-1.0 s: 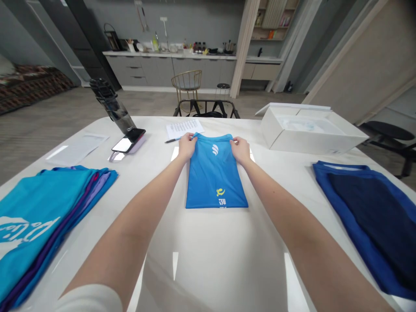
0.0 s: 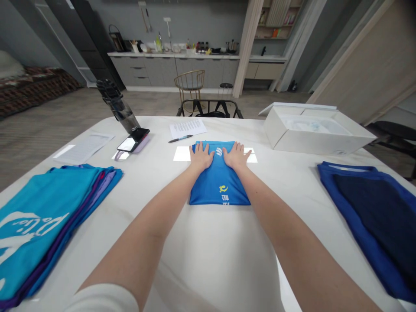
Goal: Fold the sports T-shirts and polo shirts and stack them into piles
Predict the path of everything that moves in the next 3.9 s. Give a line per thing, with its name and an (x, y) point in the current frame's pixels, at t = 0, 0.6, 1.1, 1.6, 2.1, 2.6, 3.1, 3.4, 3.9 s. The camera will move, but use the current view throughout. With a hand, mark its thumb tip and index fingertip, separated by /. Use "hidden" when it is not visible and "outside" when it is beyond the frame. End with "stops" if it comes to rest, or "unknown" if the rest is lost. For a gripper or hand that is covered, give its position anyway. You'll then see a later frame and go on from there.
blue sports T-shirt with white and yellow logos: (219, 174) (219, 175) (220, 173) (218, 175) (217, 177) (219, 182) (220, 186) (221, 226) (220, 264)
left hand: (214, 151)/(208, 144) (219, 160)/(213, 151) (219, 169)/(216, 160) (214, 184)/(218, 175) (221, 202)/(215, 183) (202, 214)/(206, 201) (189, 216)/(195, 213) (183, 262)/(187, 263) (196, 269)/(196, 262)
right hand: (225, 147)/(236, 141) (220, 158)/(225, 149) (223, 170)/(223, 160) (230, 179)/(236, 167) (225, 194)/(229, 180) (242, 209)/(241, 196) (252, 216)/(248, 215) (264, 277)/(260, 281) (254, 295)/(252, 289)

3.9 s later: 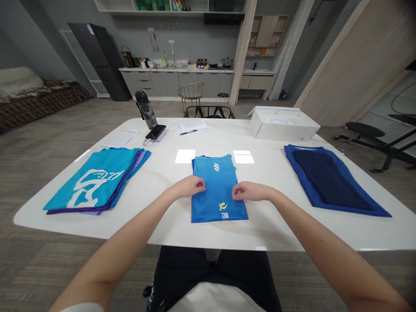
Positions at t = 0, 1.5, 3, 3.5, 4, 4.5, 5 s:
blue sports T-shirt with white and yellow logos: (217, 188) (280, 138) (326, 182) (323, 183) (327, 178) (331, 179) (331, 179)
left hand: (204, 190)/(204, 190) (260, 111)/(259, 110) (302, 152)/(298, 146) (316, 161)/(304, 153) (341, 186)/(332, 174) (310, 187)/(307, 186) (199, 181)/(201, 182)
right hand: (235, 198)/(235, 200) (322, 119)/(312, 117) (338, 157)/(339, 152) (328, 162)/(326, 160) (336, 181)/(332, 173) (321, 184)/(315, 183) (206, 177)/(204, 179)

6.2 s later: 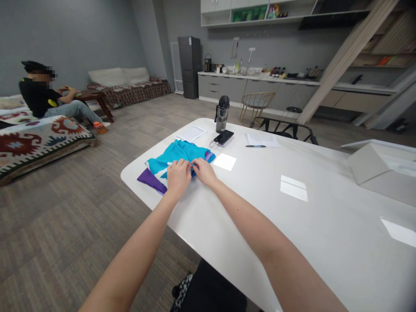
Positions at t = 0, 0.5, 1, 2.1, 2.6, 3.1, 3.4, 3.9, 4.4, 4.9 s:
turquoise T-shirt with white print: (177, 159) (253, 182) (340, 238) (342, 252) (330, 251) (363, 279) (283, 223) (273, 220) (282, 223) (286, 219)
left hand: (189, 166)/(190, 167) (279, 191)/(277, 192) (388, 264)/(382, 256) (322, 227)/(316, 221) (266, 209)/(265, 212) (287, 230)/(292, 231) (222, 198)/(226, 198) (263, 193)/(261, 185) (273, 191)/(271, 181) (275, 175)/(270, 168)
right hand: (194, 166)/(191, 165) (284, 196)/(280, 199) (414, 299)/outside (319, 252)/(309, 242) (325, 244)/(326, 246) (307, 234)/(302, 235) (284, 207)/(284, 201) (298, 209)/(298, 211) (303, 223)/(304, 209) (309, 173)/(303, 170)

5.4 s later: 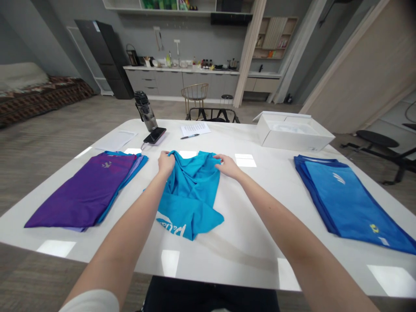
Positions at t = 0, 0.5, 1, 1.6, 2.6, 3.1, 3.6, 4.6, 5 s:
turquoise T-shirt with white print: (190, 194) (193, 193) (211, 181) (211, 182) (214, 183) (215, 182) (213, 179) (217, 185) (214, 187)
left hand: (172, 156)/(172, 151) (180, 151)/(180, 153) (167, 151)/(163, 146) (195, 159)/(190, 153) (185, 153)/(184, 147) (203, 171)/(201, 162) (271, 188)/(270, 182) (202, 150)/(200, 147) (200, 142)/(198, 143)
right hand: (216, 164)/(212, 157) (226, 171)/(227, 173) (259, 163)/(261, 165) (260, 159)/(259, 157) (277, 168)/(272, 162) (271, 178)/(277, 183) (287, 176)/(285, 169) (240, 153)/(241, 151) (234, 144)/(234, 145)

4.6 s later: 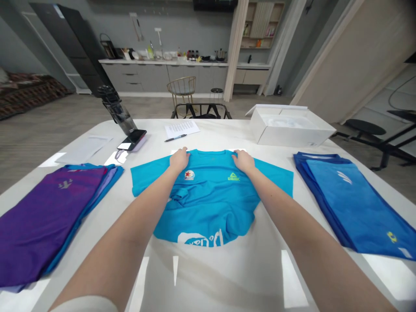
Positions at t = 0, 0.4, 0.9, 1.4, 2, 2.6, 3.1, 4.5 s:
turquoise T-shirt with white print: (209, 194) (212, 208) (214, 200) (208, 170) (208, 167) (209, 174) (210, 178) (210, 194)
left hand: (189, 154)/(187, 151) (186, 144)/(185, 146) (189, 144)/(190, 142) (208, 188)/(208, 185) (203, 272)/(202, 251) outside/(182, 288) outside/(173, 298) (167, 282)/(162, 278)
right hand: (233, 155)/(234, 153) (227, 145)/(227, 145) (219, 141)/(220, 139) (217, 183)/(220, 185) (236, 263)/(239, 256) (251, 292)/(252, 281) (258, 295)/(262, 287) (272, 272)/(286, 282)

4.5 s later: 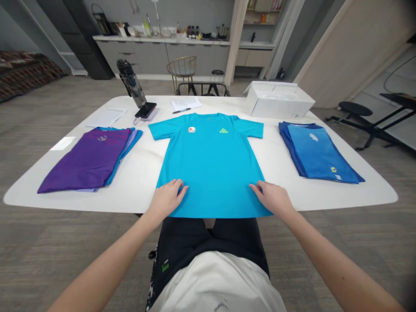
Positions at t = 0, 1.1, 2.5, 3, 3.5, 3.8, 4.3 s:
turquoise T-shirt with white print: (210, 165) (212, 185) (212, 185) (212, 185) (215, 161) (218, 157) (208, 157)
left hand: (185, 185)/(181, 186) (181, 124)/(175, 122) (209, 115)/(203, 112) (218, 115)/(217, 111) (232, 113)/(231, 114) (231, 111)/(231, 112) (206, 102)/(210, 111)
right hand: (251, 184)/(259, 190) (236, 124)/(241, 123) (212, 114)/(217, 110) (236, 119)/(238, 116) (263, 123)/(265, 123) (256, 113)/(257, 116) (215, 100)/(213, 102)

